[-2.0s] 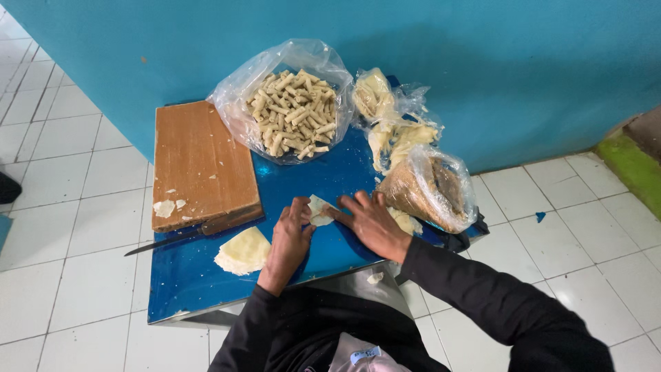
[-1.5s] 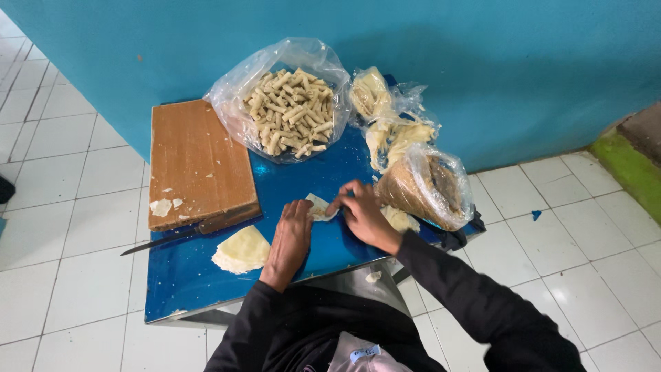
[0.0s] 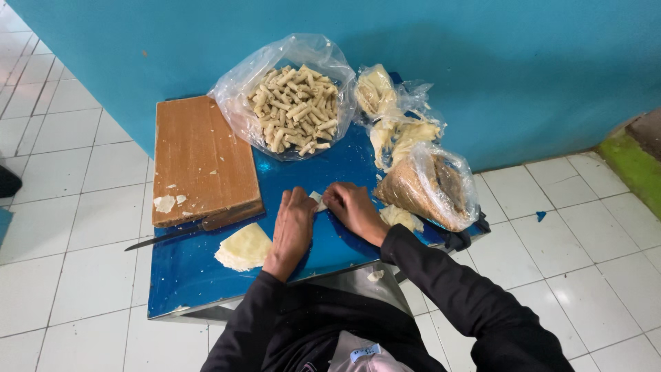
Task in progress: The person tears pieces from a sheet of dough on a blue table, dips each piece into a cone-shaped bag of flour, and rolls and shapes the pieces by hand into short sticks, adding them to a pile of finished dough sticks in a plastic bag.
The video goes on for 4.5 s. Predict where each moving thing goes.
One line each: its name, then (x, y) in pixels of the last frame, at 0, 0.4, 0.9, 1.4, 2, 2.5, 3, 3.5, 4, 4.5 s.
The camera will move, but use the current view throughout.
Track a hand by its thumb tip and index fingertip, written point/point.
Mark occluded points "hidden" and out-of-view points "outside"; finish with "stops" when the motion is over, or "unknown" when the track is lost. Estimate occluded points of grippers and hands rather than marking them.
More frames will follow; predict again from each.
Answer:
small dough wrapper roll: (318, 203) (317, 203) (315, 201) (312, 200) (312, 197) (311, 193) (298, 188) (300, 179) (303, 166) (303, 166)
stack of dough sheets: (244, 248) (244, 248) (244, 248) (244, 248) (244, 248) (244, 248) (244, 248) (253, 246) (258, 248) (265, 244)
left hand: (314, 210)/(314, 206) (312, 207)/(314, 204) (310, 208)/(310, 203) (307, 201)/(307, 199) (309, 204)/(307, 196) (289, 200)/(294, 191) (238, 258)/(213, 253) (237, 248)/(228, 248) (238, 241)/(239, 241) (275, 238)/(259, 237)
right hand: (325, 199)/(329, 198) (325, 211)/(325, 206) (320, 210)/(323, 205) (319, 208)/(321, 201) (323, 202)/(324, 195) (332, 197)/(317, 189) (310, 184)/(301, 173) (272, 176)/(270, 177) (263, 237)/(265, 231) (278, 229)/(275, 234)

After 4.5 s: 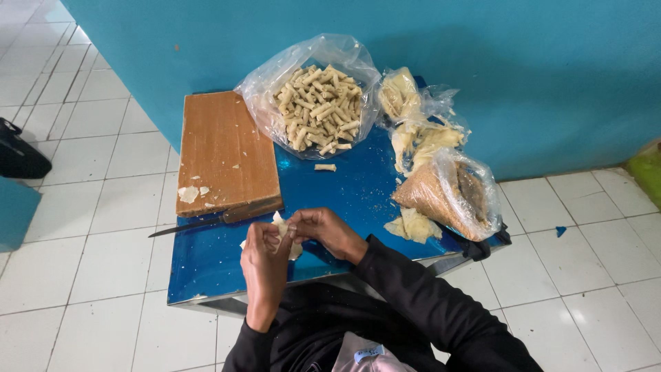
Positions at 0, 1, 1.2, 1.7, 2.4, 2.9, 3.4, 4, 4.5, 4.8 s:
stack of dough sheets: (281, 240) (280, 239) (282, 242) (263, 242) stops
thin translucent dough wrapper: hidden (333, 197) (327, 199) (331, 211) stops
small torn dough piece: hidden hidden (268, 226) (316, 223) (331, 215) stops
left hand: (290, 235)/(274, 232) (267, 236)/(260, 244) (269, 233)/(264, 241) (305, 223)/(313, 214) (316, 227)/(303, 216) (317, 228)/(308, 224) (306, 228)/(306, 222) (302, 223)/(301, 224) (308, 227)/(303, 214) (307, 224)/(301, 208)
right hand: (293, 226)/(289, 231) (347, 189)/(346, 190) (333, 209)/(331, 204) (325, 220)/(320, 218) (339, 231)/(327, 218) (330, 172)/(329, 161) (353, 86)/(356, 89) (466, 216)/(459, 217) (465, 209)/(464, 212) (398, 188)/(400, 188)

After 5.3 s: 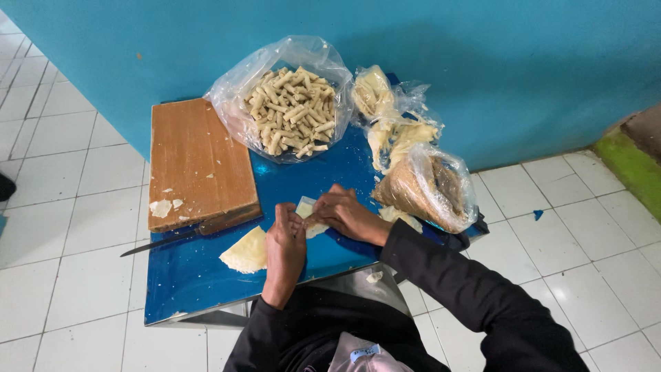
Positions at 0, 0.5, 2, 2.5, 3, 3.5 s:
left hand: (303, 224)/(294, 207) (308, 235)/(299, 214) (310, 234)/(300, 215) (308, 231)/(300, 215) (303, 225)/(303, 215) (299, 226)/(306, 217)
right hand: (317, 224)/(310, 222) (352, 236)/(333, 225) (332, 204)/(307, 194) (338, 204)/(326, 200) (338, 213)/(331, 206) (330, 233)/(316, 206)

